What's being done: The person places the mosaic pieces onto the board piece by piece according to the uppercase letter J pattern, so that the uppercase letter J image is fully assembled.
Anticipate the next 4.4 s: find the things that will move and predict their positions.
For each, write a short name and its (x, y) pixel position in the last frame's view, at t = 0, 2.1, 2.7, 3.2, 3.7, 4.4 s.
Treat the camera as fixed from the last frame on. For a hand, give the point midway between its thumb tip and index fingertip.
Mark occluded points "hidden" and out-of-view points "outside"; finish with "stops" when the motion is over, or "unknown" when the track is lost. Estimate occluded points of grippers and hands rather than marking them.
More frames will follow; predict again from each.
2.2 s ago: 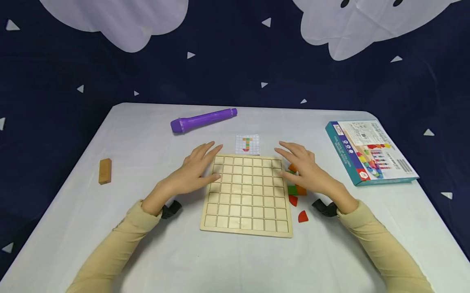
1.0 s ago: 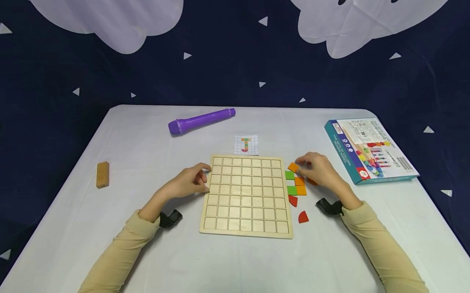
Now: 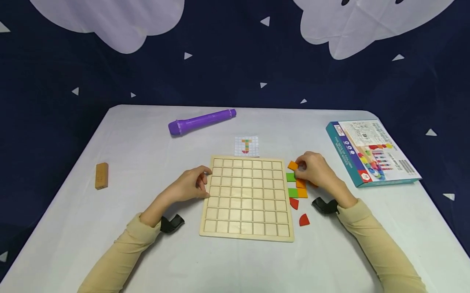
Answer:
orange square tile: (293, 166) (243, 171) (239, 172) stops
right hand: (298, 168) (249, 175) (244, 174) (241, 173) (264, 166) (291, 170)

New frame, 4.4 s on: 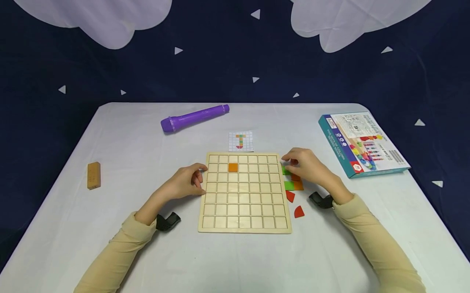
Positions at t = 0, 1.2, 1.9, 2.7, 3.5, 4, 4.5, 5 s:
green square tile: (286, 172) (285, 170) (281, 165) (256, 165) (245, 167) stops
right hand: (285, 164) (287, 171) (283, 166) (257, 167) (246, 170) (244, 170) (253, 164) (275, 167)

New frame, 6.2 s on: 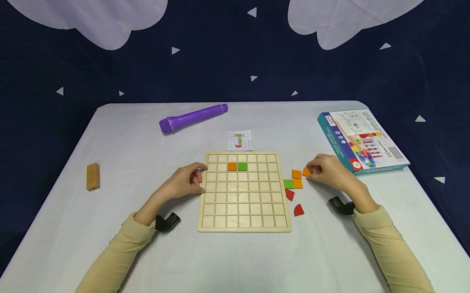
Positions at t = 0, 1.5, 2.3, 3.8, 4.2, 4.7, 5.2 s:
orange square tile: (307, 172) (275, 162) (255, 166) stops
right hand: (308, 173) (275, 165) (256, 169) (250, 169) (251, 169) (266, 165) (284, 167)

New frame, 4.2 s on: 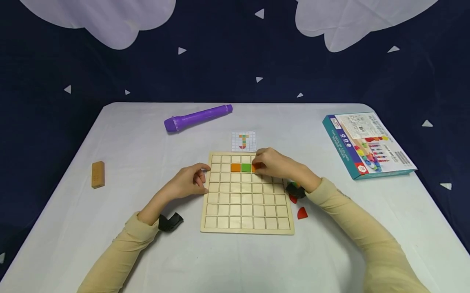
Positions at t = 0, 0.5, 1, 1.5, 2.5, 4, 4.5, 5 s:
orange square tile: hidden hidden hidden (300, 177) (300, 177) (276, 172) (262, 175) (252, 176)
right hand: (254, 170) (270, 166) (288, 169) (299, 175) (302, 179) (277, 177) (262, 177) (255, 179)

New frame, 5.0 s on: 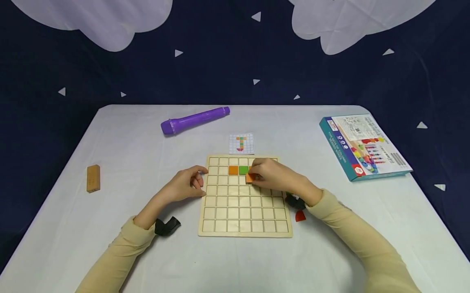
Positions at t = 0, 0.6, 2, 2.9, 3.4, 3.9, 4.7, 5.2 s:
green square tile: (290, 190) (290, 190) (290, 190) (290, 190) (290, 190) (290, 190) (290, 186) (282, 183)
right hand: (252, 181) (247, 183) (255, 179) (285, 183) (290, 188) (291, 192) (291, 188) (283, 185)

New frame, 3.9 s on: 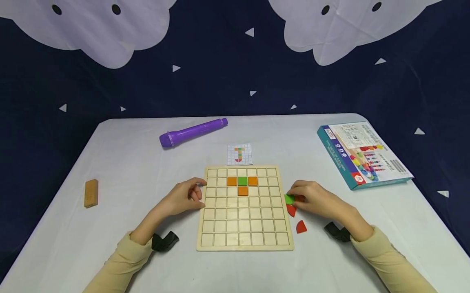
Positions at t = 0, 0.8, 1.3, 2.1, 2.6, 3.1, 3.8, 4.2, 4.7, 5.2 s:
green square tile: (289, 199) (289, 194) (281, 192) (261, 198) (253, 197) (248, 200) (243, 201) stops
right hand: (291, 201) (291, 196) (282, 194) (262, 199) (255, 199) (250, 203) (244, 203) (243, 203) (252, 199) (274, 192)

